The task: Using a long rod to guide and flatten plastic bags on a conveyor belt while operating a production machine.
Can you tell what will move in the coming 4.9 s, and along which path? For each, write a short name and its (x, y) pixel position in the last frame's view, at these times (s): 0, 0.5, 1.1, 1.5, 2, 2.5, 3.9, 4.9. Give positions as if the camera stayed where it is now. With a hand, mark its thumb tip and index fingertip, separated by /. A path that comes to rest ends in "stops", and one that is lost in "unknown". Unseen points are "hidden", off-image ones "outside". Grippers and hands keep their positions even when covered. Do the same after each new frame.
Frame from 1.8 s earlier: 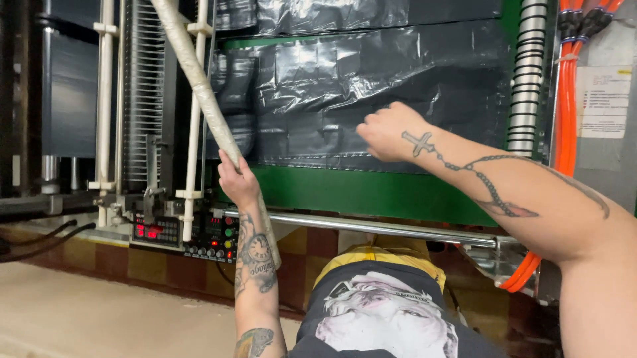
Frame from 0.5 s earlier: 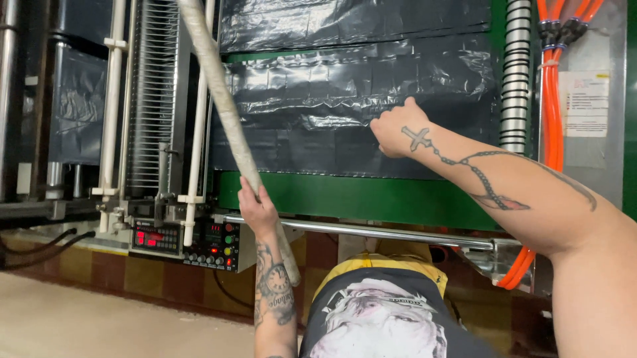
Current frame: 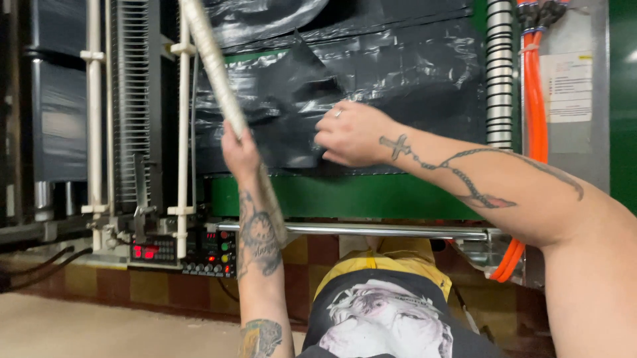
long tape-wrapped white rod: (227, 101) (353, 84) (192, 125) (203, 113) (381, 69) (255, 139) (204, 117) (211, 128)
left hand: (247, 131)/(229, 121) (346, 87)/(350, 78) (241, 191)/(215, 186) (235, 153)/(208, 145) (381, 67)/(380, 56) (270, 195)/(252, 180) (238, 172)/(214, 162) (239, 172)/(216, 162)
right hand: (327, 155)/(329, 139) (379, 124)/(384, 115) (366, 147)/(365, 132) (339, 161)/(337, 140) (405, 142)/(408, 137) (380, 141)/(382, 132) (371, 146)/(373, 131) (373, 150)/(377, 134)

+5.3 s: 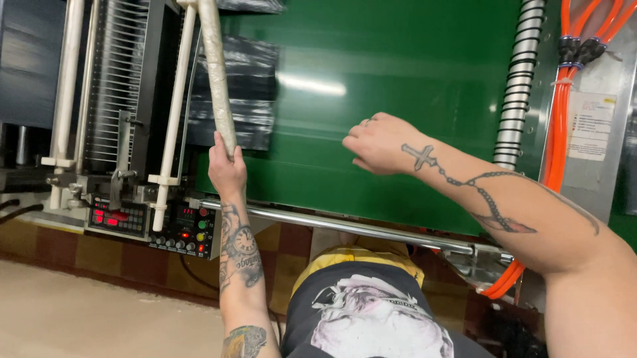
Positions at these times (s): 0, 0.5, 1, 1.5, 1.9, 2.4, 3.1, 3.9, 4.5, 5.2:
long tape-wrapped white rod: (220, 99) (396, 83) (257, 138) (215, 132) (220, 134) (263, 78) (274, 133) (223, 68) (377, 93) (200, 105)
left hand: (241, 147)/(219, 131) (391, 95)/(386, 81) (256, 186)/(245, 169) (237, 193)/(218, 181) (236, 191)/(217, 178) (270, 113)/(254, 97) (276, 189)/(263, 169) (244, 114)/(224, 100) (365, 118)/(362, 101) (236, 174)/(215, 162)
right hand: (357, 165)/(360, 149) (423, 150)/(429, 150) (398, 153)/(401, 144) (387, 134)/(381, 132) (380, 137)/(374, 136) (348, 165)/(349, 153) (387, 152)/(388, 150) (347, 169)/(348, 158) (385, 162)/(388, 158) (371, 168)/(371, 152)

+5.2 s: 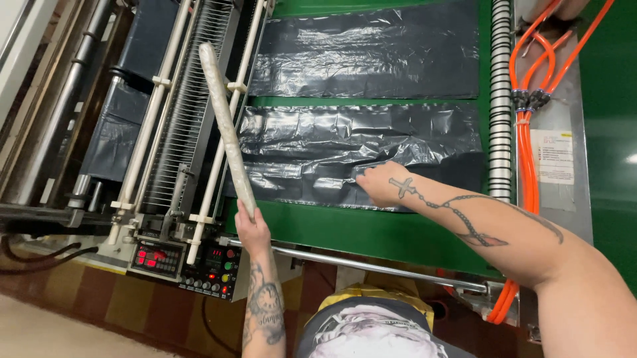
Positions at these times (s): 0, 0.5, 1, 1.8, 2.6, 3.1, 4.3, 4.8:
long tape-wrapped white rod: (233, 154) (336, 124) (353, 156) (235, 155) (388, 160) (256, 170) (317, 152) (234, 138)
left hand: (258, 211)/(241, 201) (328, 148)/(324, 140) (352, 171)/(344, 156) (253, 184)/(237, 174) (369, 191)/(369, 172) (275, 223)/(260, 211) (306, 191)/(301, 172) (247, 188)/(233, 174)
right hand: (374, 201)/(373, 187) (344, 201)/(348, 188) (376, 224)/(378, 215) (359, 202)/(360, 178) (384, 190)/(388, 188) (379, 193)/(382, 181) (384, 194)/(384, 185) (358, 215)/(346, 185)

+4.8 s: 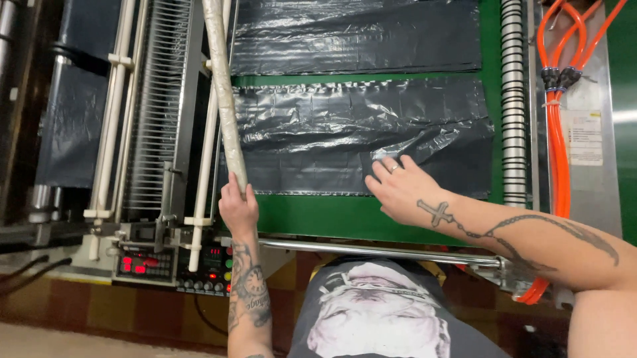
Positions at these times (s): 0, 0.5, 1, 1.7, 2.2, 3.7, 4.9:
long tape-wrapped white rod: (230, 134) (339, 108) (372, 129) (217, 150) (395, 109) (330, 113) (225, 152)
left hand: (252, 188)/(235, 175) (342, 125)/(329, 109) (373, 142)/(365, 125) (249, 187)/(228, 180) (382, 141)/(369, 133) (334, 135)/(323, 124) (250, 191)/(231, 181)
right hand: (385, 206)/(370, 177) (362, 199)/(363, 182) (409, 197)/(412, 194) (398, 196)/(401, 182) (400, 212)/(405, 205) (371, 198)/(367, 174) (399, 198)/(401, 186)

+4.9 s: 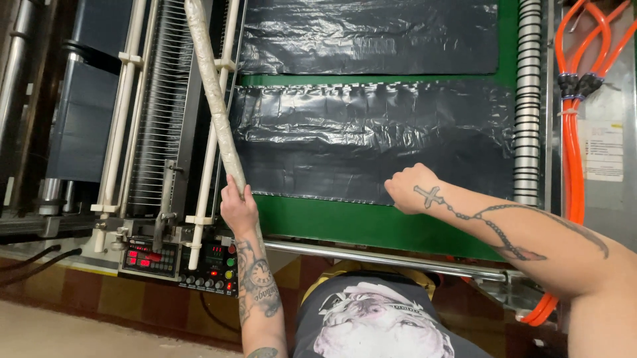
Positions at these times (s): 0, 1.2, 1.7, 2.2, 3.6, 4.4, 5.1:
long tape-wrapped white rod: (226, 144) (306, 155) (245, 153) (250, 151) (247, 151) (385, 111) (292, 162)
left hand: (249, 185)/(230, 175) (306, 200)/(295, 182) (267, 205)/(248, 193) (268, 204)/(251, 192) (267, 202)/(250, 191) (382, 134)/(372, 121) (298, 208)/(285, 189)
right hand: (399, 204)/(401, 192) (421, 208)/(432, 191) (398, 208)/(402, 191) (397, 210)/(398, 192) (398, 208)/(402, 193) (395, 180)/(401, 178) (406, 211)/(412, 215)

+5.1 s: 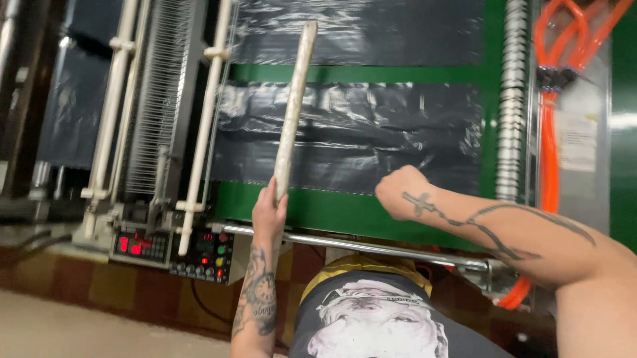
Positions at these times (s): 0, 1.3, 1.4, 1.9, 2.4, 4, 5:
long tape-wrapped white rod: (286, 151) (265, 114) (301, 101) (366, 127) (278, 147) (349, 113) (426, 110)
smartphone: hidden hidden hidden hidden hidden (253, 349) (234, 243)
left hand: (290, 196)/(278, 178) (275, 137)/(260, 122) (307, 127)/(295, 113) (364, 142)/(355, 120) (281, 291)/(287, 281) outside/(260, 348) (229, 273)/(252, 226)
right hand: (395, 199)/(401, 203) (284, 175)/(285, 155) (318, 154)/(323, 136) (356, 195)/(370, 172) (284, 186)/(287, 157) (342, 142)/(352, 123) (418, 137)/(424, 133)

